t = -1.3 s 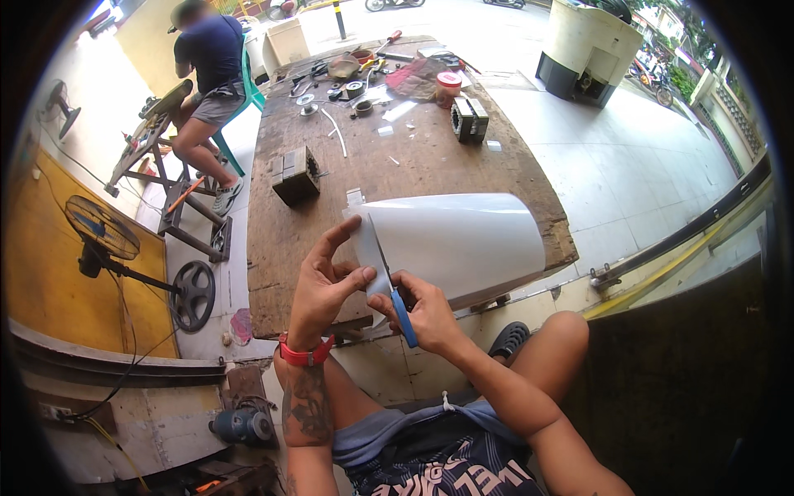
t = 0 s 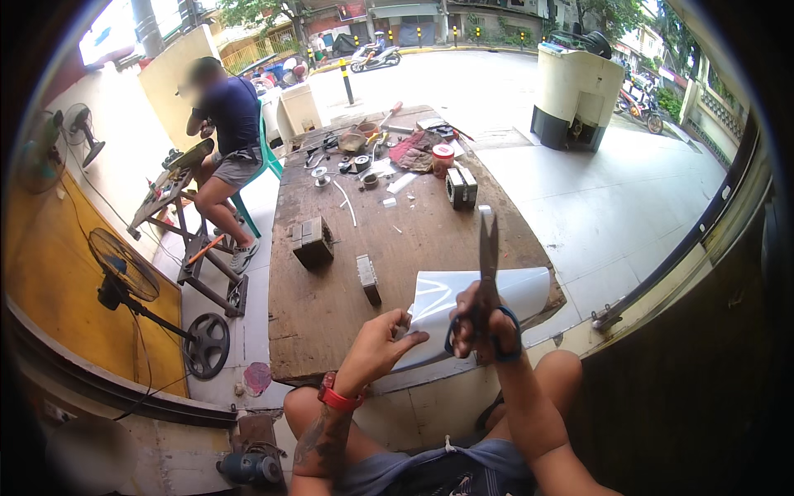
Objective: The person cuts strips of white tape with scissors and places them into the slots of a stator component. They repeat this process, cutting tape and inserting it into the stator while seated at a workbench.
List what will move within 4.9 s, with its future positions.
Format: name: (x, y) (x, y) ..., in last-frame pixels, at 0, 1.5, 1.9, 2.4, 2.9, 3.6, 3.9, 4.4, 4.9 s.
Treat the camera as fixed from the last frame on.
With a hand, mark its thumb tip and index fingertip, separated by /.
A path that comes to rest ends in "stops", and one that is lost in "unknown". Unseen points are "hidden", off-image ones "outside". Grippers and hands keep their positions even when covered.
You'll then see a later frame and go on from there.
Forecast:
blue-handled scissors: (486, 295) (459, 242) stops
large curled translucent white sheet: (465, 305) (338, 192) stops
long translucent white strip: hidden (354, 254) (379, 251) (380, 241) (427, 314) (448, 316) (451, 327) (442, 319) (441, 319)
left hand: (421, 334)/(406, 322) (277, 237)/(245, 223) (275, 271)/(262, 261) (252, 272)/(253, 269) (323, 340)/(312, 336) (363, 373)/(362, 357) (353, 369)/(358, 356) (340, 363)/(350, 347) (340, 363)/(349, 348)
right hand: (504, 316)/(462, 307) (465, 271)/(465, 273) (512, 226)/(508, 225) (500, 218)/(494, 209) (521, 279)/(525, 264) (381, 369)/(375, 351) (388, 363)/(377, 352) (389, 352)/(368, 345) (386, 352)/(366, 345)

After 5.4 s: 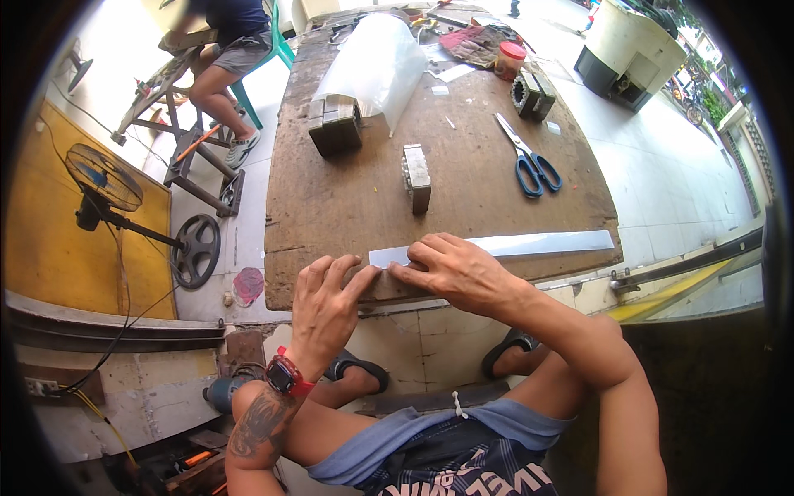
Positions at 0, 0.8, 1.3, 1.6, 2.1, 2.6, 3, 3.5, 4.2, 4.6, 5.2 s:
long translucent white strip: (496, 246) (484, 256) (486, 254) (484, 253) (484, 253) (482, 253) (451, 253) (449, 254) (452, 253) (430, 257) (431, 255)
left hand: (351, 290)/(369, 266) (376, 308)/(383, 272) (384, 311)/(388, 266) (392, 314)/(394, 273) (401, 312)/(406, 269) (412, 306)/(418, 267) (383, 312)/(391, 275) (394, 312)/(399, 269) (416, 304)/(418, 265) (387, 311)/(393, 273) (415, 311)/(418, 268)
right hand: (421, 278)/(392, 265) (419, 280)/(406, 267) (427, 281)/(406, 267) (443, 282)/(423, 269) (452, 281)/(439, 270) (470, 278)/(456, 267) (435, 281)/(416, 270) (447, 280)/(430, 269) (463, 273)/(447, 262) (447, 279)/(430, 269) (461, 274)/(447, 263)

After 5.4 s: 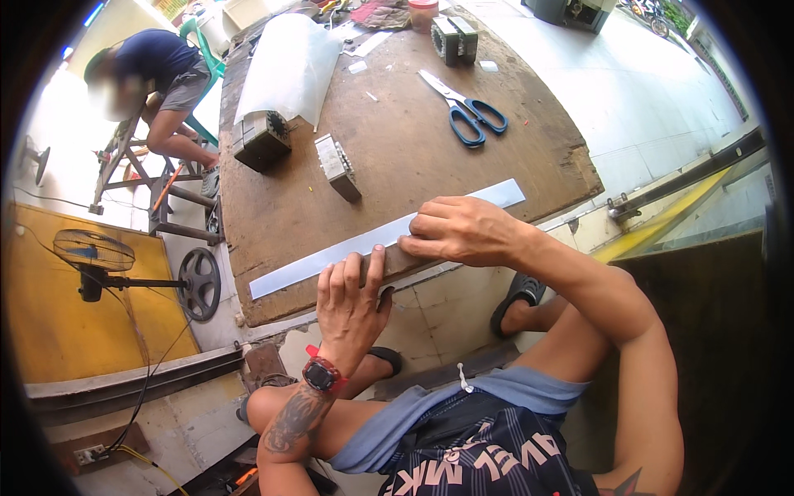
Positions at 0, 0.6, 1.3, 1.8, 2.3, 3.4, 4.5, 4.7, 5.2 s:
blue-handled scissors: (464, 107) (464, 107) (464, 107) (464, 107) (464, 107) (464, 107) (456, 119) (476, 109) (417, 234)
long translucent white strip: (386, 234) (356, 251) (354, 250) (326, 260) (325, 259) (334, 256) (346, 231) (309, 164) (384, 139)
left hand: (388, 289)/(373, 250) (361, 301)/(352, 267) (383, 292)/(372, 256) (359, 301)/(348, 268) (374, 292)/(367, 255) (398, 282)/(402, 241) (310, 288)/(303, 269) (289, 229)/(280, 219) (353, 192)/(348, 179)
right hand: (426, 247)/(409, 239) (401, 260)/(381, 253) (427, 252)/(409, 244) (399, 260)/(376, 254) (415, 252)/(394, 247) (443, 243)/(425, 234) (447, 126)/(469, 105) (460, 116)/(469, 90) (401, 201)/(389, 156)

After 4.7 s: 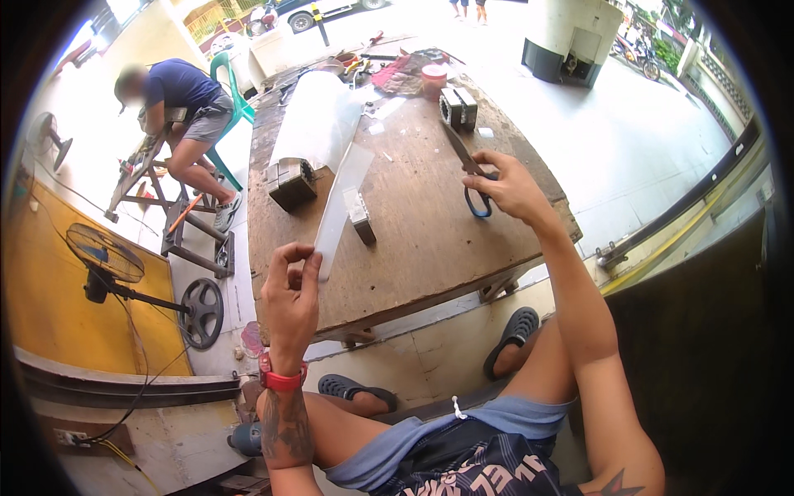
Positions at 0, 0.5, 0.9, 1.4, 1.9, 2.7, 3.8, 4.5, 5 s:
blue-handled scissors: (473, 171) (423, 269) (433, 236) (407, 276) (452, 231) (433, 251) (419, 263) (533, 201) (427, 257)
long translucent white strip: (337, 208) (400, 194) (419, 189) (443, 207) (405, 218) (336, 245) (419, 194) (326, 107) (400, 169)
left hand: (316, 260)/(308, 251) (373, 235)/(369, 223) (372, 245)/(363, 233) (373, 251)/(369, 248) (331, 258)/(329, 259) (340, 265)/(308, 251) (360, 266)/(359, 276) (274, 268)/(288, 279) (386, 254)/(389, 259)
right hand: (460, 177)/(468, 155) (412, 242)/(402, 208) (431, 201)/(410, 196) (394, 264)/(375, 244) (442, 209)/(427, 203) (417, 261)/(400, 240) (408, 238)/(388, 240) (528, 161)/(508, 144) (402, 240)/(385, 224)

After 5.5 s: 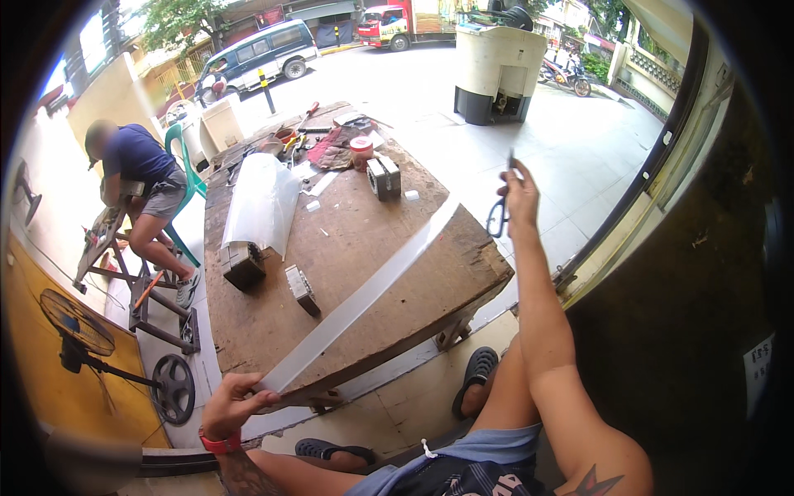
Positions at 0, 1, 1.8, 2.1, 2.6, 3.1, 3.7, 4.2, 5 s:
blue-handled scissors: (505, 196) (412, 258) stops
long translucent white strip: (362, 299) (372, 392) (348, 363) (351, 369) (359, 367) (366, 389) (337, 339) (327, 324) (319, 318)
left hand: (275, 386)/(280, 389) (309, 321)/(281, 306) (329, 349)/(311, 339) (331, 345)/(312, 336) (336, 338)/(314, 330) (348, 364)/(323, 355) (313, 315)/(297, 316) (331, 340)/(316, 334) (320, 327)/(301, 322)
right hand: (507, 170)/(507, 160) (379, 261)/(373, 253) (329, 330)/(338, 324) (357, 287)/(368, 278) (436, 264)/(431, 250) (435, 265)/(432, 250) (334, 333)/(336, 306) (324, 319)/(329, 297) (328, 327)/(330, 307)

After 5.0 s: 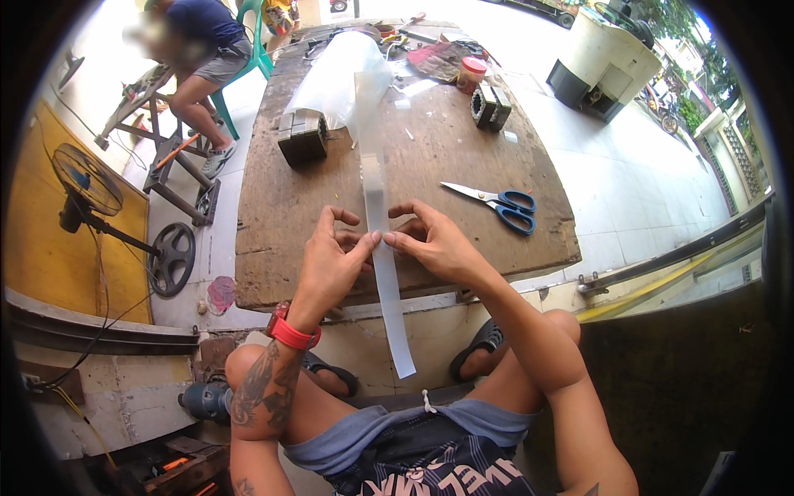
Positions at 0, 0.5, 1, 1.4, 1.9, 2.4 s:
long translucent white strip: (377, 223) (380, 211) (373, 188) (370, 180) (369, 176) (349, 159)
left hand: (376, 234)/(353, 221) (379, 221)/(357, 212) (371, 204)/(353, 202) (372, 220)/(351, 209) (369, 213)/(350, 204) (351, 197)/(349, 186)
right hand: (387, 238)/(391, 215) (387, 240)/(391, 222) (386, 235)/(391, 222) (384, 230)/(388, 222) (384, 239)/(390, 226) (669, 246)/(676, 228)

